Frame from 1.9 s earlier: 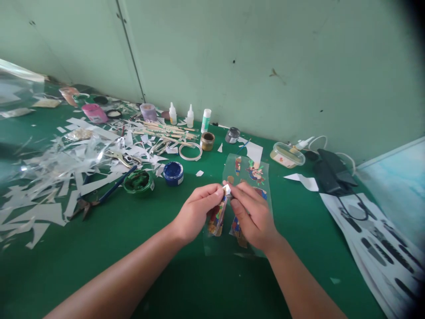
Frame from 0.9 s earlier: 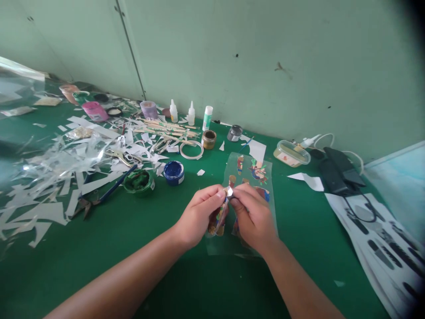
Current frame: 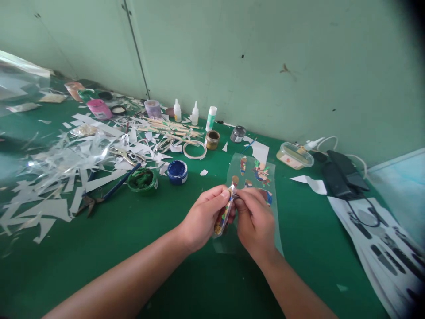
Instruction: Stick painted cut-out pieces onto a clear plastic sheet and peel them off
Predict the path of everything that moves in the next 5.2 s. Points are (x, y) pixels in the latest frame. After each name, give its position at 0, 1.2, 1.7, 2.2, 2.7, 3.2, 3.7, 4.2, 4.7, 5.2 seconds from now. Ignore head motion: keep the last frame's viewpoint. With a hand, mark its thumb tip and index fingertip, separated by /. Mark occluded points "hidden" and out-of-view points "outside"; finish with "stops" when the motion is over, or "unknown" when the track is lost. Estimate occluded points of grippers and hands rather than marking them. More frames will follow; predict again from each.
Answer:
small dark metal blade: (236, 197) (247, 190) (245, 192) (242, 195) (240, 198) (241, 198) (254, 198) (258, 196) (251, 199) (243, 201)
left hand: (233, 192)/(228, 208) (234, 190)/(233, 211) (233, 193)/(226, 210) (233, 193)/(224, 210) (236, 195)/(229, 213) (234, 193)/(228, 212) (237, 194)/(227, 211) (227, 182)/(221, 201) (230, 188)/(226, 206) (232, 192)/(225, 208)
right hand: (239, 200)/(229, 192) (256, 192)/(245, 189) (238, 203)/(226, 188) (238, 203)/(224, 195) (241, 200)/(231, 193) (243, 203)/(233, 192) (242, 194)/(238, 201) (249, 191)/(246, 201) (245, 199)/(235, 179) (237, 200)/(233, 198)

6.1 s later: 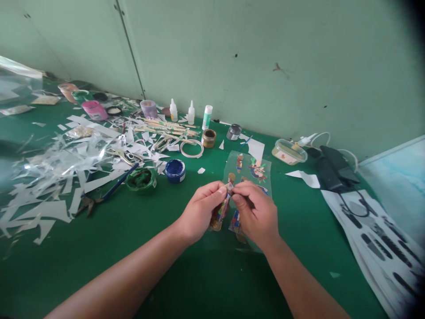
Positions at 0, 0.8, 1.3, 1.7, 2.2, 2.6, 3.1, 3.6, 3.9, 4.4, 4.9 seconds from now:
painted multicoloured cut-out piece: (220, 209) (220, 211) (222, 211) (222, 212) (223, 212) (223, 211) (226, 214) (224, 218) (225, 219) (224, 217) (227, 222)
small dark metal blade: (238, 195) (246, 187) (240, 195) (238, 195) (239, 195) (239, 195) (238, 197) (238, 198) (240, 198) (240, 197) (269, 181)
left hand: (226, 188)/(222, 205) (231, 191)/(223, 207) (229, 188)/(224, 206) (229, 189)/(222, 206) (229, 189)/(224, 205) (229, 189)/(223, 206) (230, 189)/(223, 207) (232, 192)/(225, 210) (233, 193)/(224, 211) (233, 193)/(223, 210) (236, 196)/(228, 216)
right hand: (234, 194)/(230, 195) (245, 186)/(241, 185) (238, 196)/(232, 193) (237, 196)/(231, 194) (237, 195)/(231, 194) (237, 195)/(230, 194) (237, 196)/(232, 195) (237, 198)/(232, 198) (238, 197)/(234, 197) (237, 196)/(234, 198) (264, 181)/(259, 180)

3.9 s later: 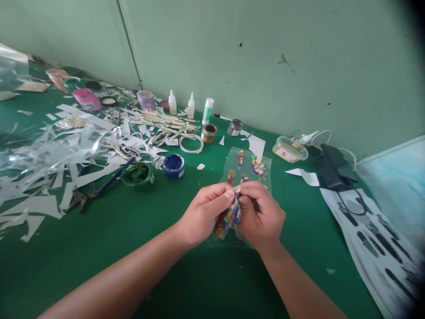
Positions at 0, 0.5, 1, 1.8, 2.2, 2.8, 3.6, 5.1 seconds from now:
small dark metal blade: (242, 196) (242, 195) (273, 178) (241, 195) (242, 195) (242, 193) (251, 186) (242, 190)
left hand: (235, 191)/(226, 209) (236, 191)/(224, 208) (239, 194)/(229, 214) (235, 190)/(227, 209) (235, 191)/(225, 209) (237, 192)/(225, 209) (238, 191)/(235, 207) (235, 191)/(237, 202)
right hand: (240, 194)/(236, 195) (240, 194)/(237, 195) (268, 179)/(262, 178) (239, 194)/(232, 194) (238, 195)/(233, 195) (239, 193)/(234, 193) (251, 188)/(241, 186) (242, 195)/(232, 188)

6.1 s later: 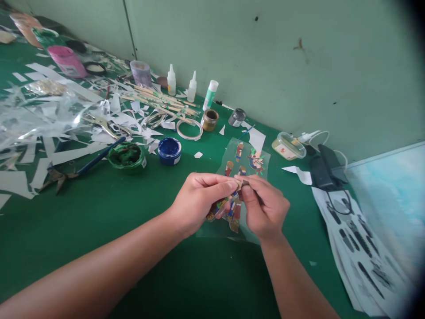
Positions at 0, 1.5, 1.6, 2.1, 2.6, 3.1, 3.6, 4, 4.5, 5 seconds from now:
left hand: (238, 183)/(241, 190) (236, 182)/(235, 193) (236, 182)/(235, 193) (236, 182)/(231, 196) (236, 182)/(233, 196) (235, 182)/(235, 192) (235, 181)/(235, 190) (234, 180)/(235, 191) (234, 182)/(235, 191) (234, 183)/(232, 194)

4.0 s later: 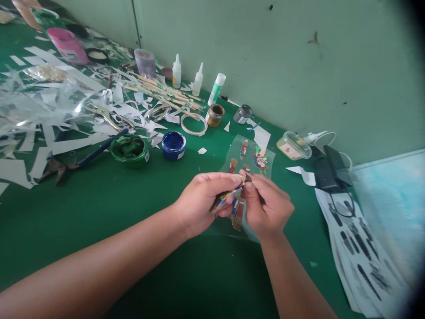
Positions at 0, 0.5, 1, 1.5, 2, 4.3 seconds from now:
painted multicoloured cut-out piece: (227, 198) (226, 198) (226, 198) (225, 200) (223, 191) (224, 187)
left hand: (242, 178)/(243, 189) (241, 180)/(242, 190) (242, 181)/(239, 192) (244, 181)/(239, 192) (242, 173)/(242, 182) (238, 165)/(231, 172)

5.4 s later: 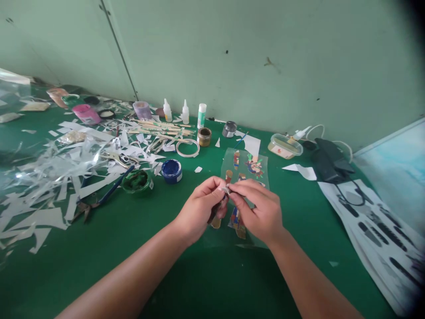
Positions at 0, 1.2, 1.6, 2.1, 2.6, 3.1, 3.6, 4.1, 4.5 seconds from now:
painted multicoloured cut-out piece: (217, 206) (215, 210) (217, 214) (217, 214) (217, 215) (219, 216) (217, 215) stops
small dark metal blade: (236, 194) (237, 196) (262, 176) (236, 196) (237, 195) (239, 196) (237, 197) (237, 196) (257, 183)
right hand: (234, 195)/(225, 189) (235, 195)/(227, 192) (256, 179)/(253, 173) (233, 198)/(228, 194) (235, 195)/(229, 192) (236, 197)/(230, 193) (234, 199)/(228, 196) (233, 198)/(228, 194) (250, 185)/(244, 181)

